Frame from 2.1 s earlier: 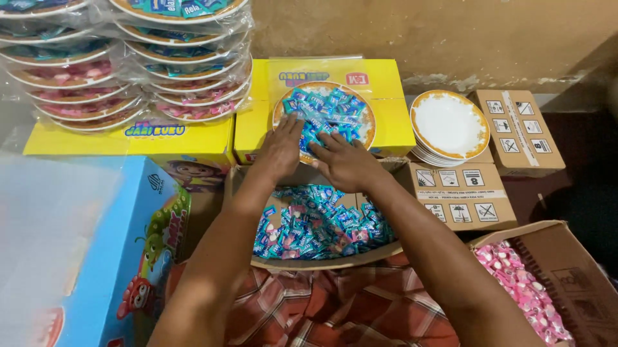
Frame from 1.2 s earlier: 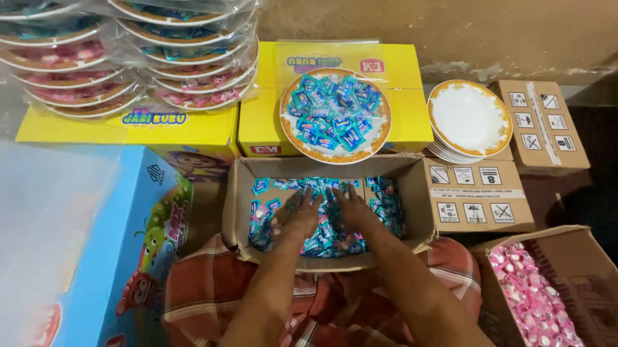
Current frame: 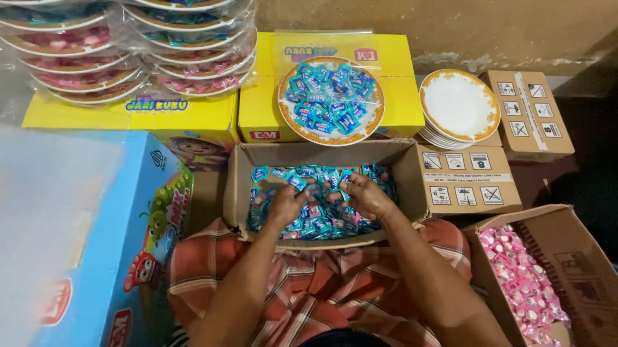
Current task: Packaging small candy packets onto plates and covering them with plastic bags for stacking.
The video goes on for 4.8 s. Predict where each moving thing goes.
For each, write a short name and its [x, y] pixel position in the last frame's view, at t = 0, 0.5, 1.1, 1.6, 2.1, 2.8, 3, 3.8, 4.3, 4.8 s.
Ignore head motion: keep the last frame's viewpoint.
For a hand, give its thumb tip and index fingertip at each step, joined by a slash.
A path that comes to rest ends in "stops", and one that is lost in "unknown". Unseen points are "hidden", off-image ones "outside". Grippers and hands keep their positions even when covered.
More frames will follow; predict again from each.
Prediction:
blue candy packet: [345, 178] [345, 177] [367, 190] [365, 192] [364, 194] [361, 194] [356, 185] hidden hidden hidden
blue candy packet: hidden hidden hidden hidden hidden [299, 197] [300, 180] hidden hidden hidden
left hand: [311, 191]/[312, 193] [310, 199]/[309, 181] [306, 217]/[306, 215] [316, 217]/[310, 220] [304, 219]/[305, 220] [307, 199]/[308, 197] [304, 177]/[307, 174] [309, 177]/[305, 181] [317, 209]/[311, 204] [304, 188]/[304, 186]
right hand: [340, 184]/[338, 181] [341, 180]/[332, 175] [368, 176]/[357, 178] [376, 174]/[354, 180] [373, 174]/[352, 182] [362, 186]/[354, 188] [354, 186]/[346, 184] [344, 183]/[342, 184] [341, 205]/[345, 207] [354, 187]/[358, 191]

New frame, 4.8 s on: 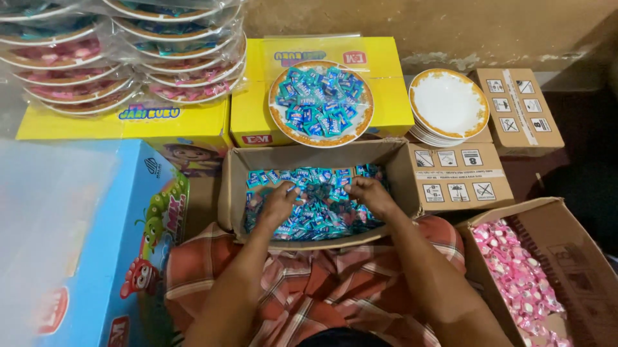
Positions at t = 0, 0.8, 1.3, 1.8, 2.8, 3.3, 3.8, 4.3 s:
blue candy packet: [293, 190] [310, 126] hidden hidden hidden hidden hidden hidden
blue candy packet: [346, 180] [339, 124] hidden hidden hidden hidden hidden hidden
blue candy packet: hidden hidden hidden hidden hidden hidden [347, 176] [352, 164]
left hand: [298, 190]/[298, 188] [304, 125]/[313, 114] [304, 187]/[310, 180] [301, 211]/[310, 214] [294, 186]/[282, 164] [301, 226]/[296, 229] [280, 231]/[279, 234] [284, 184]/[289, 181]
right hand: [347, 187]/[352, 191] [350, 127]/[344, 117] [339, 196]/[331, 189] [334, 208]/[341, 210] [343, 187]/[341, 175] [325, 217]/[326, 220] [349, 177]/[344, 172] [359, 161]/[357, 155]

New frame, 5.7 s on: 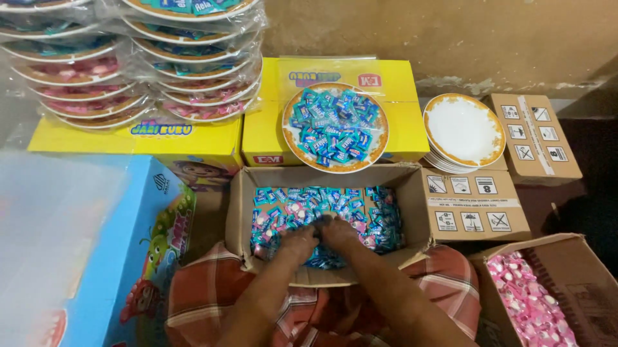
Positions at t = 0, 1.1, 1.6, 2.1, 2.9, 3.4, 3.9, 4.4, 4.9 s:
gold-rimmed plate of blue candies: [335, 127] [335, 127] [335, 127] [335, 127] [334, 126] [337, 133] [340, 126] [329, 119] [325, 113]
clear plastic bag: [330, 77] [330, 77] [330, 77] [330, 77] [329, 77] [333, 87] [332, 102] [331, 114] [331, 118]
blue candy packet: hidden [317, 193] [321, 143] hidden hidden hidden hidden hidden hidden
blue candy packet: hidden [361, 189] [342, 149] hidden hidden hidden hidden hidden hidden
left hand: [317, 238]/[313, 233] [304, 201]/[311, 185] [323, 151]/[318, 137] [293, 134]/[289, 123] [293, 136]/[286, 131] [289, 138]/[288, 133] [295, 152]/[297, 152] [313, 154]/[312, 162] [315, 145]/[313, 147]
right hand: [320, 230]/[323, 230] [358, 197]/[358, 183] [342, 157]/[339, 137] [315, 168]/[313, 144] [381, 142]/[382, 138] [377, 154]/[375, 152] [372, 153]/[374, 148] [379, 159]/[385, 162] [375, 164]/[374, 175]

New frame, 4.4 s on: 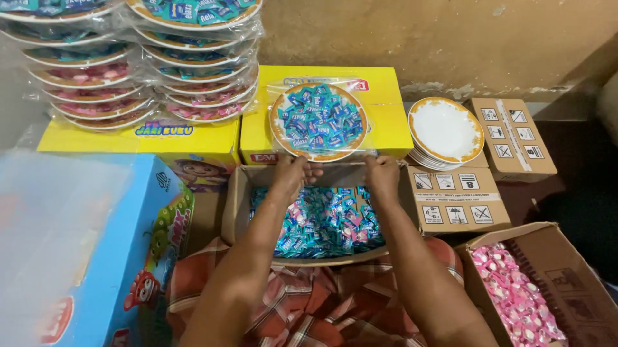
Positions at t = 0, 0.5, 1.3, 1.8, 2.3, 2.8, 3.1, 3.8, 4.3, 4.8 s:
clear plastic bag: [322, 118] [322, 122] [321, 129] [319, 133] [317, 134] [319, 136] [321, 138] [321, 142] [325, 146] [323, 151]
left hand: [306, 154]/[305, 161] [307, 147]/[307, 149] [285, 158]/[276, 151] [293, 177]/[297, 179] [290, 202]/[298, 196] [304, 166]/[302, 170] [287, 183]/[296, 181] [275, 174]/[282, 171] [286, 199]/[281, 187] [272, 152]/[277, 160]
right hand: [367, 158]/[372, 161] [362, 162]/[362, 172] [330, 163]/[336, 157] [335, 145]/[335, 141] [348, 139]/[345, 137] [336, 146]/[350, 139] [354, 139]/[351, 139] [325, 207]/[338, 181] [376, 181]/[384, 175] [380, 146]/[385, 141]

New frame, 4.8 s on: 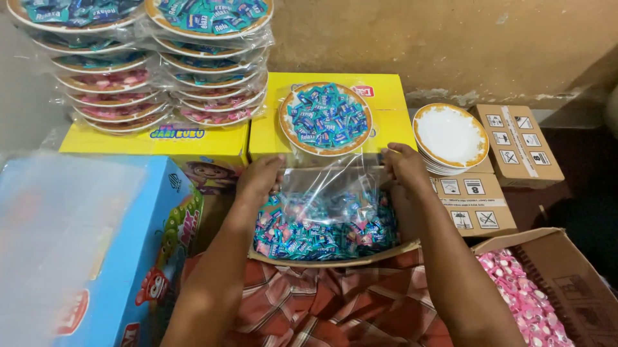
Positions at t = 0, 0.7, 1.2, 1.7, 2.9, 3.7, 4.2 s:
gold-rimmed plate of blue candies: [325, 119] [323, 143] [328, 155] [339, 101] [328, 154] outside outside
clear plastic bag: [328, 154] [324, 146] [328, 153] [340, 97] [328, 151] outside outside
left hand: [279, 155]/[284, 163] [289, 158]/[284, 160] [292, 162]/[295, 160] [298, 126]/[286, 109] [284, 175]/[280, 159] outside [62, 5]/[72, 8]
right hand: [384, 149]/[389, 145] [369, 152]/[369, 160] [355, 177]/[364, 164] [376, 126]/[380, 106] [365, 173]/[367, 155] outside outside

